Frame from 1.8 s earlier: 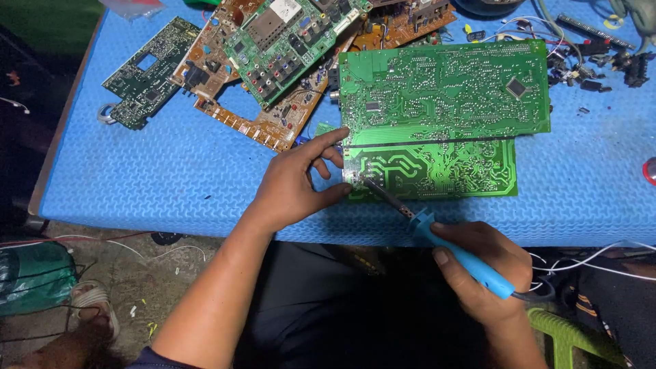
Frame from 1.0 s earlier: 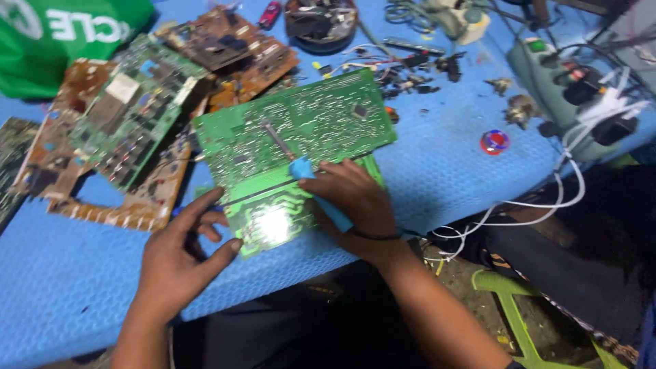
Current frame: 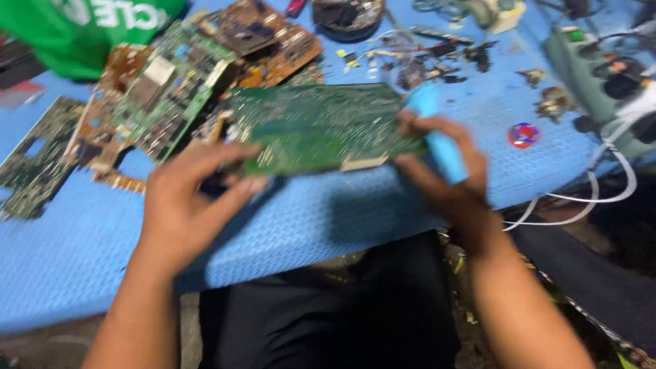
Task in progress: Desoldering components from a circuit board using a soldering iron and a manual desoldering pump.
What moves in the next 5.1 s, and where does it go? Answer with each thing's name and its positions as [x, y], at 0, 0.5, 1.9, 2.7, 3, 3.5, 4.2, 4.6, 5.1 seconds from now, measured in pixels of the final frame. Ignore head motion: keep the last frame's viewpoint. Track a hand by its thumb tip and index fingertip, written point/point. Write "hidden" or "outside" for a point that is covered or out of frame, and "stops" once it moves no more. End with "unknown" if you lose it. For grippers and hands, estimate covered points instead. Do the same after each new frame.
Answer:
large green circuit board: [323, 128] [357, 77] [348, 151] [331, 153] [334, 151] [343, 138] [333, 118] stops
light blue soldering iron: [433, 121] [465, 61] [415, 174] [410, 235] [382, 179] [388, 173] [372, 185] [358, 187] [351, 196]
blue and silver desoldering pump: hidden [198, 203] [209, 254] [232, 221] [243, 223] [250, 217] [218, 192] stops
left hand: [262, 184]/[258, 152] [271, 92]/[266, 77] [212, 259]/[235, 247] [262, 222]/[252, 212] [277, 235]/[253, 209] [277, 225]/[257, 201] [246, 196]/[227, 174] stops
right hand: [399, 160]/[418, 125] [430, 89]/[461, 59] [396, 206]/[413, 181] [419, 256]/[418, 219] [359, 222]/[378, 184] [353, 217]/[387, 174] [378, 191]/[381, 160] [362, 190]/[356, 176] [349, 205]/[343, 188]

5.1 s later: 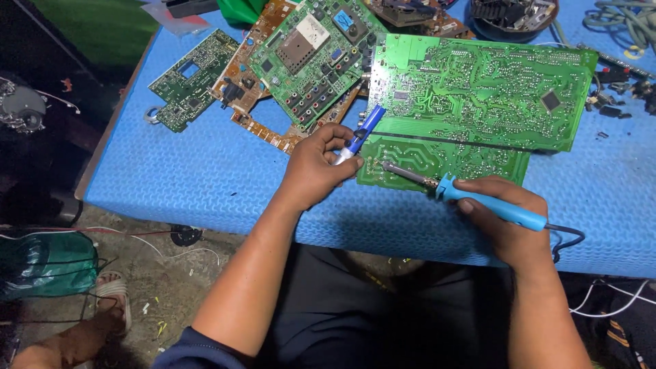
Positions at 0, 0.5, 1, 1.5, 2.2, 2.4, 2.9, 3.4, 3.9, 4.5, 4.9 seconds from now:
light blue soldering iron: [467, 197] [470, 189] [472, 184] [470, 185] [469, 185] [469, 185] [473, 186] [471, 186] [470, 189] [466, 196] [460, 203]
blue and silver desoldering pump: [348, 152] [351, 152] [348, 148] [348, 148] [294, 124] [301, 124] [278, 123] [296, 141] [344, 139] stops
left hand: [359, 161]/[352, 141] [362, 162]/[356, 143] [361, 156]/[355, 144] [361, 155]/[354, 141] [292, 114]/[290, 91] [302, 115]/[295, 96] [246, 90]/[285, 135] [285, 120]/[303, 121] [365, 154]/[361, 140] stops
right hand: [461, 205]/[460, 186] [465, 197]/[468, 178] [468, 192]/[475, 175] [465, 193]/[470, 176] [466, 194]/[473, 176] [465, 194]/[472, 177] [470, 193]/[475, 178] [469, 193]/[474, 177] [467, 197]/[475, 181] [461, 204]/[469, 187] [457, 212]/[465, 193]

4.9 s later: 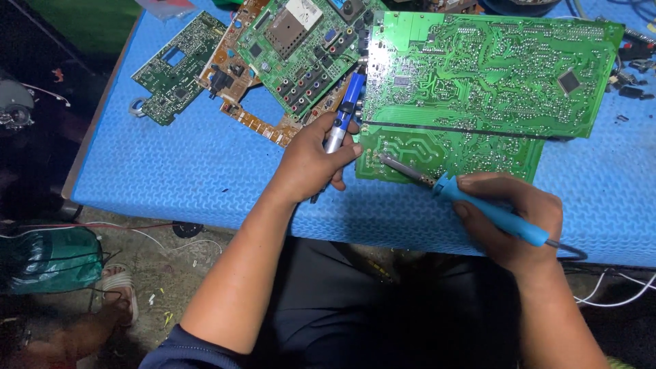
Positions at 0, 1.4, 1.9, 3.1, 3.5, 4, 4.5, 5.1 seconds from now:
light blue soldering iron: [463, 198] [465, 193] [467, 193] [476, 191] [473, 192] stops
blue and silver desoldering pump: [337, 131] [314, 96] [335, 110] [326, 118] stops
left hand: [361, 147]/[357, 130] [316, 83]/[333, 73] [348, 108]/[356, 102] [358, 136]/[342, 122] stops
right hand: [460, 207]/[469, 187] [462, 202]/[472, 186] [462, 204]/[471, 187] [474, 197]/[481, 184] [471, 199]/[477, 184] [470, 199]/[476, 184] [466, 202]/[473, 186] [464, 206]/[473, 187]

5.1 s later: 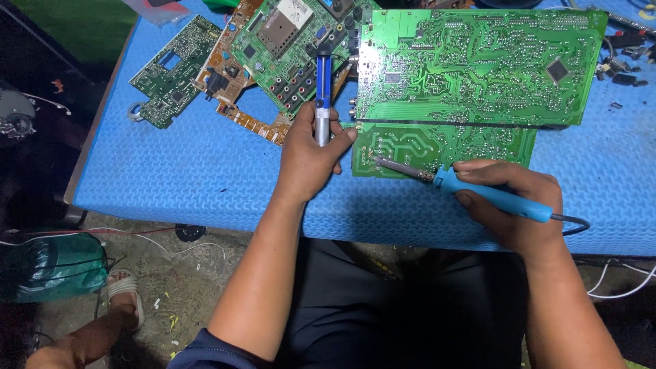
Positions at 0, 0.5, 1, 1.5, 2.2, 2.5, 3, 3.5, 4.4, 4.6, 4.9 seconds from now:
large green circuit board: [476, 91] [476, 91] [476, 91] [476, 91] [476, 91] [476, 91] [474, 95] [459, 100] [467, 97] [467, 97] [459, 99]
light blue soldering iron: [464, 187] [464, 187] [466, 184] [466, 187] [469, 185] [470, 186] [502, 168] [512, 145] [471, 134] [486, 167] [495, 159]
blue and silver desoldering pump: [323, 113] [323, 113] [301, 113] [203, 106] [316, 131] [298, 135] [322, 144] [322, 138] [344, 108] [284, 93] [327, 119]
left hand: [353, 131]/[336, 121] [351, 127]/[337, 120] [288, 98]/[308, 85] [120, 63]/[206, 129] [343, 118]/[340, 117] [300, 96]/[313, 108] [351, 149]/[339, 139] [357, 138]/[340, 121] [329, 73]/[325, 81] [272, 58]/[271, 72] [361, 141]/[337, 131]
right hand: [459, 198]/[467, 179] [460, 198]/[467, 180] [462, 196]/[469, 179] [463, 197]/[469, 180] [463, 193]/[472, 177] [466, 195]/[473, 177] [516, 173]/[517, 145] [510, 179]/[531, 140] [426, 161]/[458, 156] [457, 207]/[482, 201] [491, 201]/[501, 153]

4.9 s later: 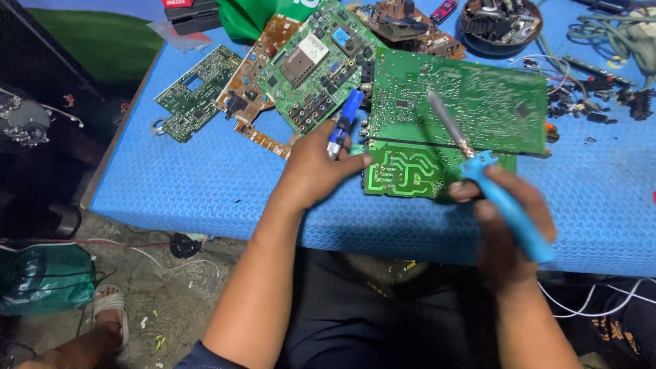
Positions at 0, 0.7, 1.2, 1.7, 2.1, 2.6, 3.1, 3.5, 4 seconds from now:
light blue soldering iron: [487, 176] [475, 182] [476, 189] [472, 195] [472, 197] [472, 197] [471, 197] [469, 196] [466, 195]
blue and silver desoldering pump: [339, 138] [338, 146] [338, 148] [338, 149] [337, 151] [337, 151] [338, 150] [316, 128] [329, 132]
left hand: [369, 159]/[347, 150] [349, 153]/[350, 153] [368, 165]/[346, 160] [367, 164]/[348, 159] [367, 165]/[348, 160] [367, 164]/[348, 159] [368, 164]/[348, 159] [324, 116]/[328, 99] [329, 123]/[337, 111]
right hand: [484, 212]/[492, 172] [480, 188]/[471, 173] [479, 186]/[469, 179] [471, 194]/[465, 186] [475, 200]/[468, 191] [474, 199]/[468, 191] [471, 198]/[466, 189] stops

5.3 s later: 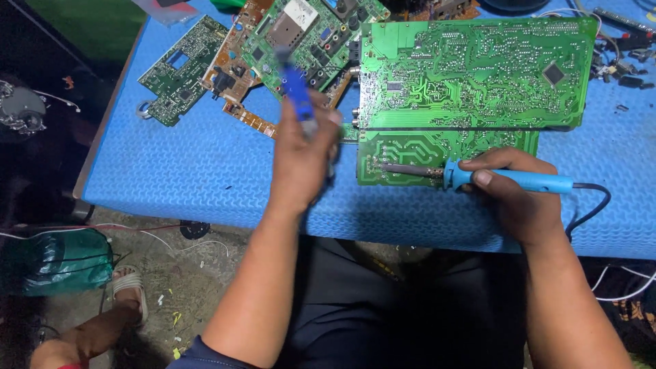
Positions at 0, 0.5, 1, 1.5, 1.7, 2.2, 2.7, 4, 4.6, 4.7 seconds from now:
blue and silver desoldering pump: [303, 111] [340, 121] [329, 114] [288, 115] [275, 117] [275, 124] [325, 142] [335, 141] stops
left hand: [337, 117]/[324, 102] [364, 141]/[356, 118] [359, 119]/[350, 101] [280, 86]/[304, 72] [227, 74]/[285, 113] [254, 87]/[277, 107] [354, 147]/[345, 128] [362, 151]/[359, 131] stops

